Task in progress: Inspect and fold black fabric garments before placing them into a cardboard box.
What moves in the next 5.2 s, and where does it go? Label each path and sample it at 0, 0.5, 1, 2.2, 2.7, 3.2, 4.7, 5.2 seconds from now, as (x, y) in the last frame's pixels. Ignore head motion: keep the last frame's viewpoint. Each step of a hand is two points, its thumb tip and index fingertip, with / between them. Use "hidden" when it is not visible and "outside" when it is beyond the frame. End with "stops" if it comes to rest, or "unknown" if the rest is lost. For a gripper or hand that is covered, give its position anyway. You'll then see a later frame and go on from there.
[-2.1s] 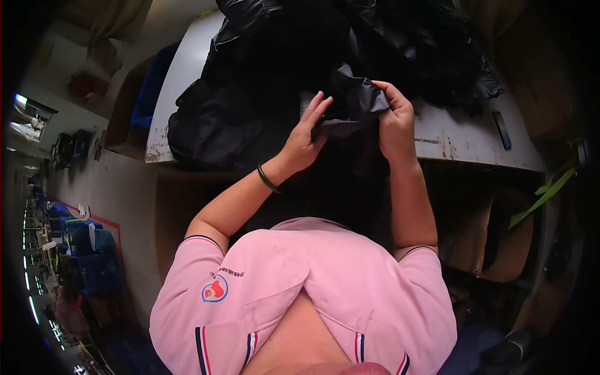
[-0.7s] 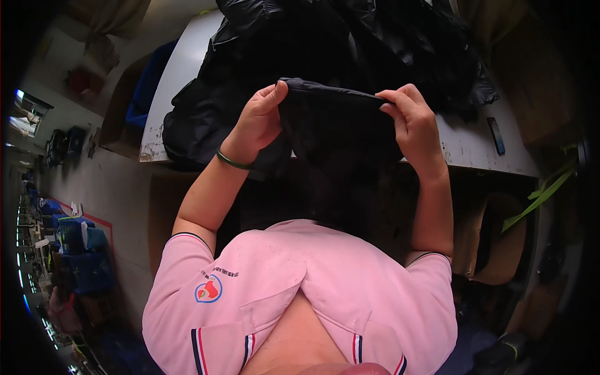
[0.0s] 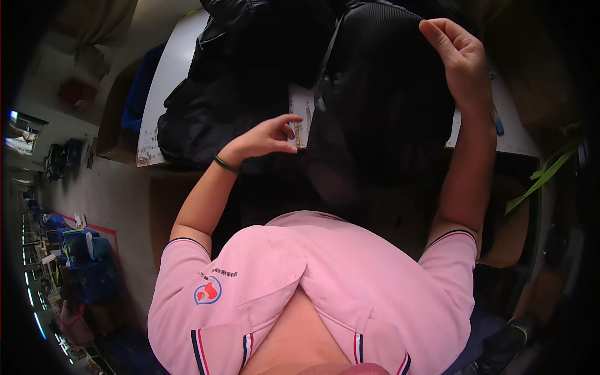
black fabric garment: (380, 98) (383, 81) (333, 69) (201, 98) (236, 98) (228, 118) (219, 124) (219, 124)
left hand: (299, 145)/(306, 118) (332, 140)/(328, 118) (317, 103)/(339, 101) (288, 118)/(299, 119) (160, 104)/(160, 92) (259, 132)/(254, 104) unknown
right hand: (430, 27)/(422, 30) outside (406, 20)/(398, 19) outside (250, 13)/(251, 9) (288, 110)/(297, 95) outside (405, 71)/(402, 43)

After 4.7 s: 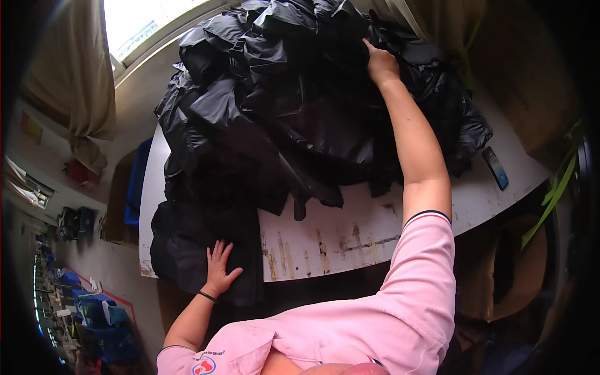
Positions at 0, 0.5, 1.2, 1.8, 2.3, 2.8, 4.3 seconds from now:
black fabric garment: hidden hidden (422, 199) (409, 247) (290, 235) (236, 276) (256, 300)
right hand: (377, 56)/(364, 40) (377, 173)/(367, 141) (416, 205)/(441, 186) (426, 247)/(422, 236) (401, 216)/(429, 201) (379, 223)/(398, 203) (269, 282)/(266, 273)

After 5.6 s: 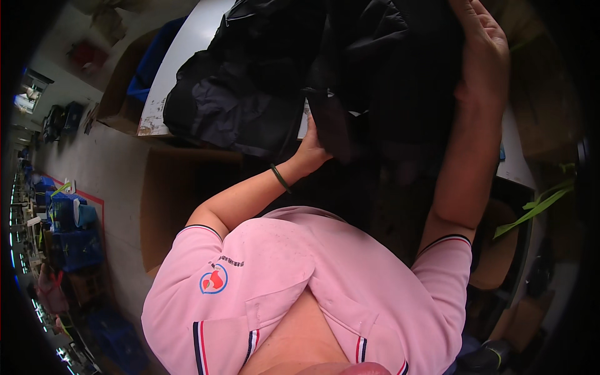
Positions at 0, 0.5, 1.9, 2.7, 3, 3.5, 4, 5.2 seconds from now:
black fabric garment: (384, 84) (326, 76) (234, 77) (236, 106) stops
black fabric garment: hidden hidden hidden (431, 130) (423, 134) (373, 118) (376, 152) (336, 118)
left hand: (342, 147)/(326, 105) (266, 94)/(289, 84) (157, 79)/(153, 65) (271, 127)/(270, 98) (288, 112)/(288, 93) (335, 118)/(339, 114) (321, 182)/(336, 174) (310, 97)/(329, 85)
right hand: outside (380, 66)/(385, 66) (294, 48)/(297, 40) (433, 135)/(448, 135) (420, 138)/(425, 138) (332, 145)/(334, 140) (416, 116)/(405, 109) (401, 79)/(400, 73)

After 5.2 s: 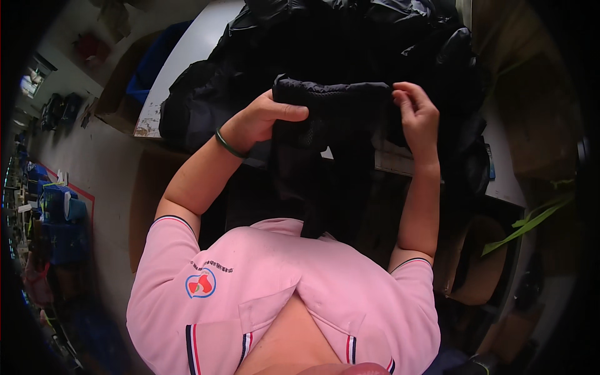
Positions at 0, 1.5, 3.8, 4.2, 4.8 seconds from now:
black fabric garment: (330, 136) (362, 74) (337, 72) (214, 78) (253, 47)
left hand: (306, 115)/(326, 104) (300, 159)/(304, 143) (232, 84)/(249, 85) (290, 186)/(295, 183) (241, 111)/(241, 97)
right hand: (397, 100)/(397, 95) (467, 16)/(456, 9) outside outside outside

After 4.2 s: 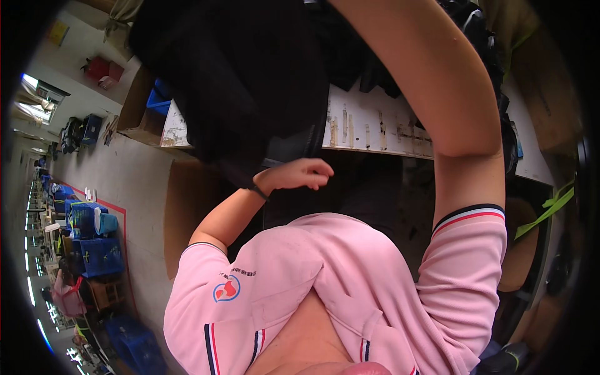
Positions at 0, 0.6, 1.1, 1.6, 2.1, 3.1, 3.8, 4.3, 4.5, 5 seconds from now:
black fabric garment: (239, 80) (275, 45) (253, 61) (257, 111) (263, 108) (273, 102) (260, 99) stops
black fabric garment: hidden hidden hidden hidden hidden hidden (500, 119) (384, 103) (346, 93) (326, 89)
left hand: (325, 181)/(330, 178) (269, 111)/(267, 97) (313, 102)/(340, 106) (199, 104)/(181, 85) (300, 138)/(290, 104) (295, 140)/(293, 113) (359, 125)/(364, 110) (364, 71)/(369, 60) (307, 40)/(321, 43) (326, 25)/(343, 29)

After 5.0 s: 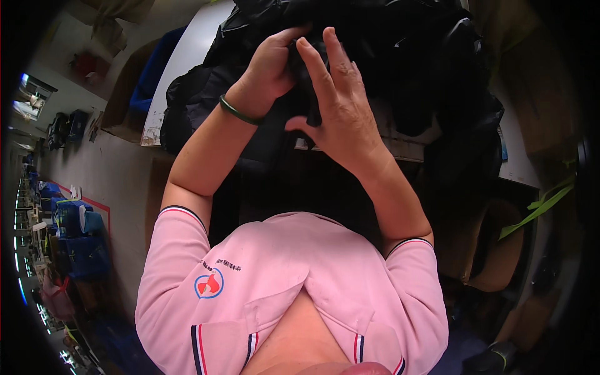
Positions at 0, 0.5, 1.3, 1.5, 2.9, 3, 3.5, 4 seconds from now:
black fabric garment: (295, 89) (347, 78) (347, 119) (324, 125) (310, 125) (306, 123) (347, 101) (344, 97)
left hand: (296, 24)/(314, 28) (337, 139)/(319, 82) (311, 153)/(326, 139) (270, 92)/(300, 92) (245, 45)/(258, 43) (248, 46)/(255, 38) (279, 133)/(287, 121) (309, 104)/(330, 107)
right hand: (294, 105)/(301, 46) (372, 18)/(376, 22) (380, 68)/(381, 67) (349, 101)/(354, 93) (355, 94)/(358, 73) (361, 87)/(366, 76) outside outside

